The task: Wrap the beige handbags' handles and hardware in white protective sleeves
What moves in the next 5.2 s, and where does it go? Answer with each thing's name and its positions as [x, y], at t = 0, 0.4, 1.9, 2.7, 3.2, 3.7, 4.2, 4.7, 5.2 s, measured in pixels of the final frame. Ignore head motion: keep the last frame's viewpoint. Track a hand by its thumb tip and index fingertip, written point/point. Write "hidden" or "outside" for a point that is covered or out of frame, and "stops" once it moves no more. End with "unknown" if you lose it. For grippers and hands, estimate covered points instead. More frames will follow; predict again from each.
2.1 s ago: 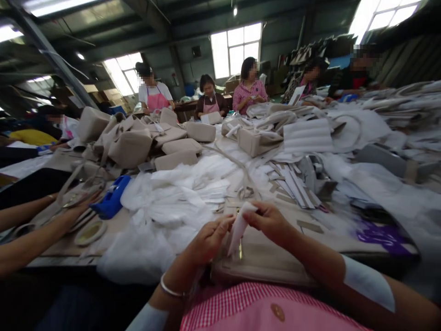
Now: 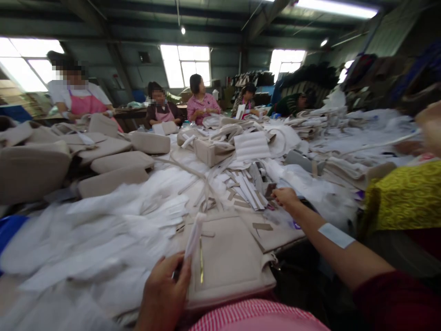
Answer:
beige handbag with gold zipper: [224, 260] [223, 263] [218, 252] [222, 258] [223, 250] [226, 246] [223, 256] [225, 254] [221, 259]
white foam sleeve: [193, 239] [198, 238] [197, 239] [176, 244] [189, 238] [192, 235] [177, 248] [153, 260] [153, 260]
left hand: [190, 259]/[191, 260] [186, 264]/[186, 280] [185, 264]/[194, 254] [180, 245]/[189, 249] [183, 257]/[186, 274] [188, 256]/[190, 273] [180, 253]/[177, 255] [263, 252]/[255, 233] [246, 251]/[245, 244]

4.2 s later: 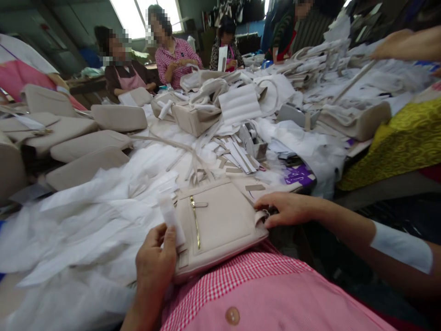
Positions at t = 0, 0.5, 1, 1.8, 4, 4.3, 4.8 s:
beige handbag with gold zipper: [215, 222] [214, 223] [213, 226] [180, 245] hidden [175, 239] [173, 245]
white foam sleeve: [172, 222] [149, 237] stops
white foam sleeve: hidden hidden hidden hidden [211, 137] [221, 176] [223, 214]
left hand: [171, 228]/[169, 230] [252, 215]/[244, 198] [237, 215]/[236, 208] [216, 216]/[220, 219] unknown
right hand: [266, 225]/[255, 213] [239, 192]/[232, 206] [246, 227]/[245, 220] [220, 223]/[218, 225] [220, 130]/[219, 132] [227, 160]/[224, 160] [213, 191]/[206, 193]

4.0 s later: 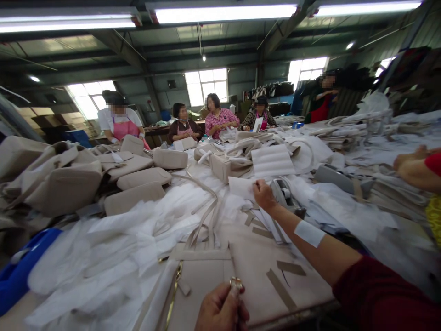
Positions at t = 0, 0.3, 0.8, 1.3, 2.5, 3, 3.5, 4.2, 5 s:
beige handbag with gold zipper: hidden [188, 327] outside outside outside outside outside [203, 309] [196, 325]
white foam sleeve: [243, 189] [250, 242] [252, 308] [245, 320] [244, 327] [237, 303] [242, 301] [253, 303] [249, 305]
right hand: [252, 185]/[251, 186] [260, 223]/[255, 221] [243, 269]/[232, 263] [234, 289]/[226, 291] [236, 284]/[246, 303] [250, 302]/[240, 306] [242, 296]/[248, 275] unknown

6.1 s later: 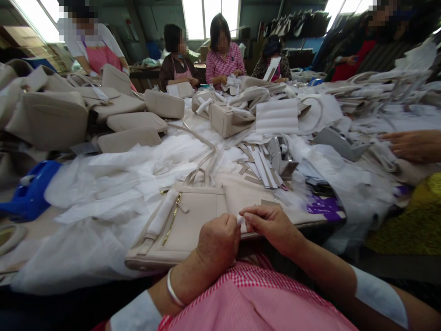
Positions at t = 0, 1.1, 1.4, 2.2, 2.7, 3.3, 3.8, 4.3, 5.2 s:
white foam sleeve: [240, 221] [238, 218] [237, 218] [237, 220] [238, 219] [239, 219] [241, 220] [234, 219] [231, 220]
left hand: [236, 225]/[235, 230] [235, 223]/[232, 228] [235, 223]/[231, 228] [234, 226]/[232, 230] [235, 227]/[232, 229] [234, 226]/[232, 231] [234, 223]/[231, 229] [236, 220]/[237, 211] [237, 212]/[237, 224]
right hand: [245, 215]/[241, 219] [242, 218]/[240, 202] [242, 215]/[240, 200] [233, 206]/[232, 202] [238, 211]/[237, 207] [240, 212]/[239, 208] [239, 221]/[242, 210] [238, 218]/[239, 206] [239, 207]/[242, 217]

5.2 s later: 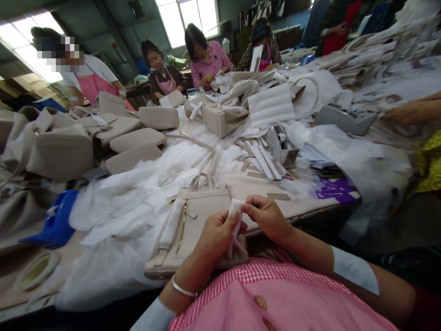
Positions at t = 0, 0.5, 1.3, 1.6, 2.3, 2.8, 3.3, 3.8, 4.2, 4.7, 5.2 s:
beige handbag with gold zipper: [194, 230] [194, 231] [195, 231] [195, 231] [195, 231] [200, 233] [205, 224] [202, 232] [197, 231] stops
white foam sleeve: [235, 221] [238, 222] [247, 219] [248, 221] [247, 219] [243, 217] [242, 215] [242, 216] [246, 214] [249, 215] [245, 212]
left hand: [239, 211]/[243, 222] [241, 212]/[248, 223] [241, 238]/[240, 246] [238, 239]/[247, 247] [238, 238]/[242, 247] [236, 234]/[238, 247] [235, 232]/[234, 246] [236, 232]/[234, 243] [239, 235]/[237, 243] [241, 234]/[239, 236] [238, 232]/[238, 240]
right hand: [240, 206]/[247, 215] [240, 209]/[248, 217] [242, 234]/[240, 233] [239, 231]/[244, 233] [237, 230]/[242, 231] [249, 210]/[250, 209] unknown

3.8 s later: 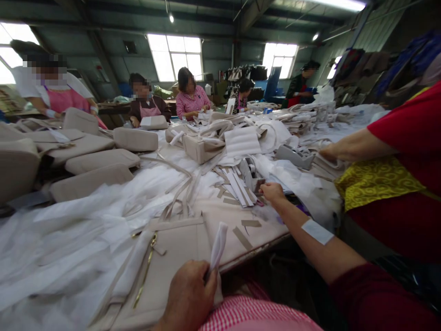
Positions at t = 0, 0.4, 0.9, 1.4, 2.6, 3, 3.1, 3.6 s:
beige handbag with gold zipper: [172, 271] [166, 270] [164, 269] [165, 270] [159, 279] [161, 285] [170, 277] [173, 275]
white foam sleeve: [218, 246] [219, 245] [221, 247] [218, 244] [200, 258] [192, 260] stops
left hand: [211, 266]/[209, 281] [214, 269]/[211, 281] [216, 268]/[214, 271] [213, 267]/[212, 276] [205, 255]/[212, 277] [173, 262]/[174, 253] [125, 274]/[120, 260] [141, 235]/[141, 225]
right hand: [260, 183]/[261, 187] [230, 231]/[234, 240] [219, 261]/[226, 273] [221, 267]/[217, 271] [209, 267]/[211, 274] [218, 228]/[219, 238] [216, 211]/[216, 214] [176, 188]/[176, 190]

